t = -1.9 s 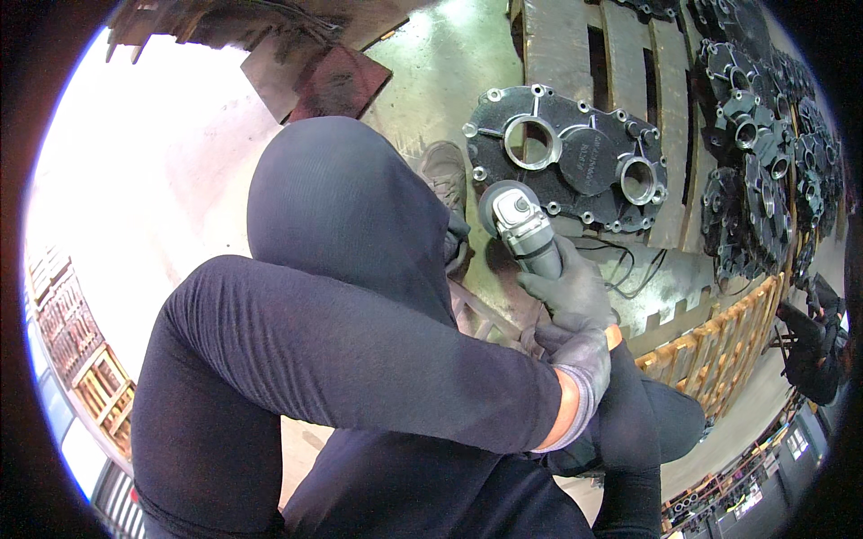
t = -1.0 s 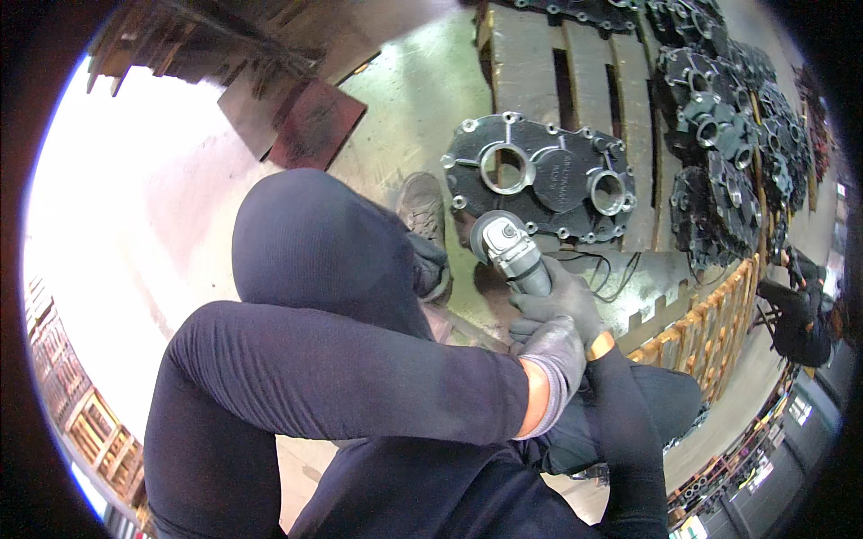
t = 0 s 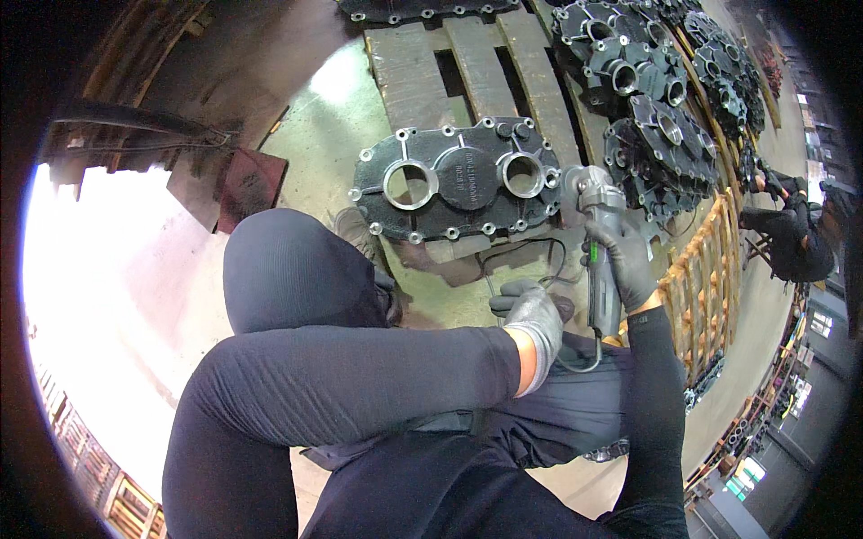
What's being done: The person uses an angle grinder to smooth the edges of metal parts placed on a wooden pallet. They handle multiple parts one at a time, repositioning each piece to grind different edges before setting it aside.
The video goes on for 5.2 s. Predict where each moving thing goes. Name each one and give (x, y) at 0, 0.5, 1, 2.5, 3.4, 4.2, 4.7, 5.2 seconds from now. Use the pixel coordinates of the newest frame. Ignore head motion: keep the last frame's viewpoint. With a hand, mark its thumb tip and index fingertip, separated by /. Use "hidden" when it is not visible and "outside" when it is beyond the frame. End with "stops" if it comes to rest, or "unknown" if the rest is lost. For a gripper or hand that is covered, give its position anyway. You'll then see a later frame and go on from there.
grey angle grinder: (603, 245) (595, 233) (579, 217) (574, 243) (580, 216) (583, 246) (567, 248) (578, 230)
right hand: (588, 224)/(591, 220) (579, 218)/(587, 211) (562, 185)/(561, 194) (565, 262)/(576, 219) (567, 183)/(558, 193) (566, 250)/(575, 232) (556, 263)/(572, 220) (562, 235)/(570, 211)

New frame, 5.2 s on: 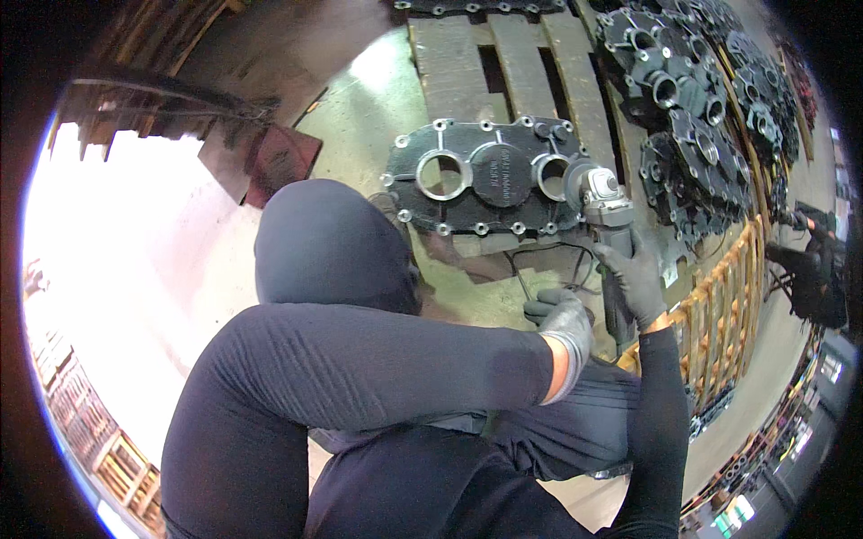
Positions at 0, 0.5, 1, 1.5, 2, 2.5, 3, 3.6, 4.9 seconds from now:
grey angle grinder: (612, 245) (519, 216) (496, 201) (481, 198) (470, 223) (484, 212) (497, 254) (504, 271) (493, 271)
left hand: (542, 356)/(542, 338) (528, 338)/(525, 321) (498, 356)/(504, 336) (511, 359)/(502, 333) (499, 354)/(499, 337) (505, 362)/(502, 339) (511, 361)/(511, 342) (490, 379)/(494, 369) (497, 372)/(497, 362)
right hand: (595, 248)/(607, 225) (500, 196)/(507, 195) (475, 177)/(482, 182) (452, 175)/(466, 179) (443, 237)/(465, 208) (459, 224)/(480, 182) (482, 272)/(499, 210) (480, 277)/(497, 250) (486, 266)/(489, 258)

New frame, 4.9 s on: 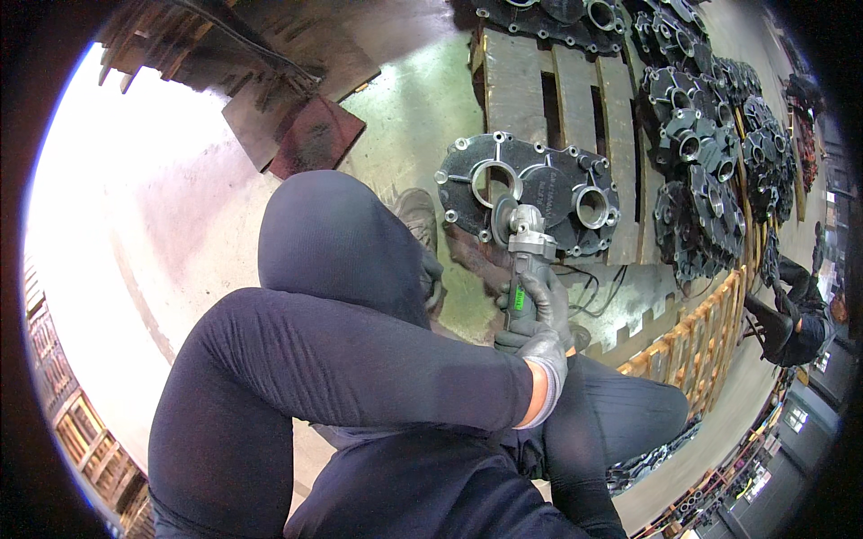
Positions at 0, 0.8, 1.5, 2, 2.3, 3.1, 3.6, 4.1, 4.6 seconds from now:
grey angle grinder: (525, 282) (531, 245) (569, 260) (543, 226) (524, 227) (660, 295) (717, 326) (749, 350) (740, 339)
left hand: (515, 377)/(514, 368) (530, 385)/(526, 360) (519, 378)/(520, 356) (522, 374)/(520, 355) (526, 372)/(521, 356) (522, 367)/(528, 350) (534, 300)/(528, 295) (502, 235)/(519, 213) (497, 230)/(516, 204)
right hand: (522, 276)/(522, 269) (515, 257)/(536, 206) (552, 277)/(577, 229) (519, 216)/(533, 201) (500, 230)/(525, 205) (667, 274)/(659, 268) (753, 319)/(731, 292) (780, 350)/(778, 321) (769, 327)/(764, 308)

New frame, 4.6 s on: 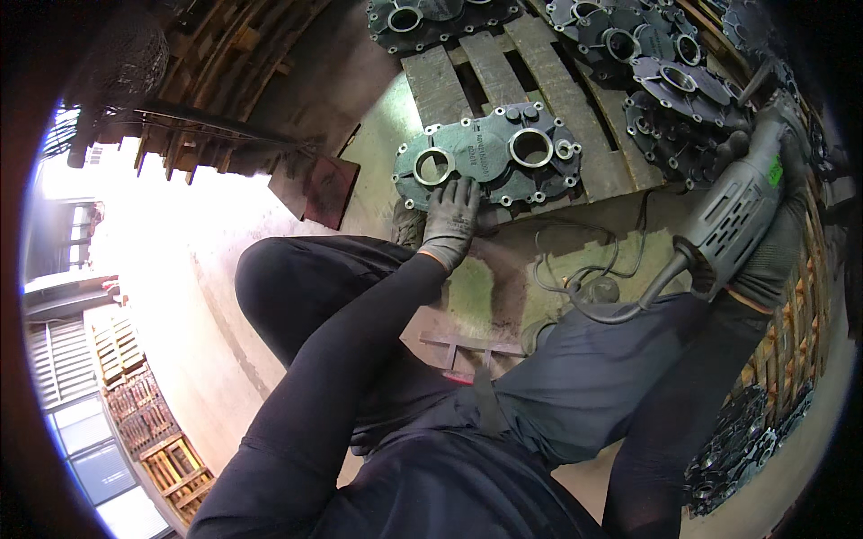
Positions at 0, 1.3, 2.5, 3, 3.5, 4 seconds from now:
grey angle grinder: (750, 189) (713, 184) (710, 206) (701, 203) (629, 185) (601, 155)
black oval metal gearbox cover: (485, 159) (502, 150) (464, 121) (474, 120) (507, 132) (501, 141)
left hand: (467, 210)/(474, 180) (462, 206)/(480, 165) (480, 130)/(460, 131) (504, 137)/(491, 130) (517, 175)/(521, 167) (515, 291)/(512, 284)
right hand: (777, 143)/(751, 121) (747, 137)/(709, 136) (737, 157)/(709, 162) (725, 151)/(700, 160) (609, 160)/(619, 159) (577, 135)/(590, 145)

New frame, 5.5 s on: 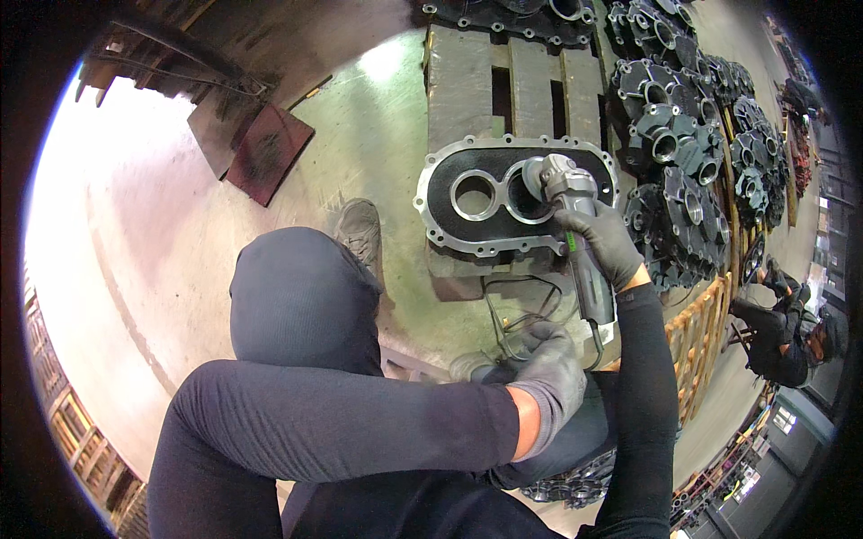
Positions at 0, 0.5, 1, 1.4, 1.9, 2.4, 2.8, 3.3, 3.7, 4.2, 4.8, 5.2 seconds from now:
grey angle grinder: (578, 237) (549, 234) (532, 239) (518, 239) (514, 252) (531, 263) (565, 249) (556, 258) (560, 263) (591, 255) (580, 268) (598, 265)
left hand: (536, 384)/(534, 376) (548, 388)/(549, 368) (547, 386)/(551, 363) (547, 387)/(538, 368) (544, 399)/(546, 375) (536, 404)/(540, 381) (539, 404)/(539, 382) (542, 403)/(546, 384) (540, 398)/(543, 379) (534, 398)/(542, 377) (537, 386)/(539, 373) (535, 386)/(531, 376)
right hand: (561, 216)/(567, 214) (527, 225)/(537, 213) (509, 228)/(521, 219) (490, 239)/(511, 219) (500, 266)/(521, 236) (526, 278)/(541, 240) (552, 262)/(573, 228) (546, 272)/(564, 229) (552, 274)/(569, 238) (584, 271)/(598, 229) (577, 284)/(589, 238) (593, 279)/(606, 237)

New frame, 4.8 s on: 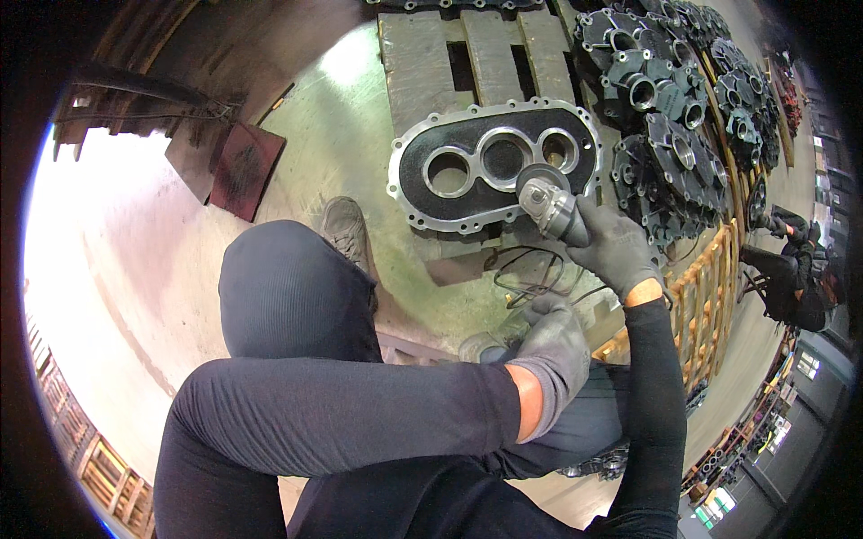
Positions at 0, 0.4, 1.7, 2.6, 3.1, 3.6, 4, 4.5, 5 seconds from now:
grey angle grinder: (574, 232) (593, 226) (626, 218) (585, 220) (580, 227) (581, 234) (578, 231) (581, 234) (595, 216)
left hand: (544, 362)/(544, 347) (542, 362)/(537, 352) (548, 345)/(543, 338) (541, 333)/(534, 327) (543, 331)/(537, 324) (533, 340)/(530, 329) (537, 332)/(530, 322) (531, 351)/(535, 335) (529, 354)/(534, 341)
right hand: (574, 249)/(579, 199) (590, 241)/(597, 195) (607, 221)/(627, 199) (584, 193)/(580, 197) (585, 202)/(573, 203) (599, 208)/(574, 212) (596, 203)/(570, 205) (581, 213)/(582, 208) (587, 232)/(607, 188)

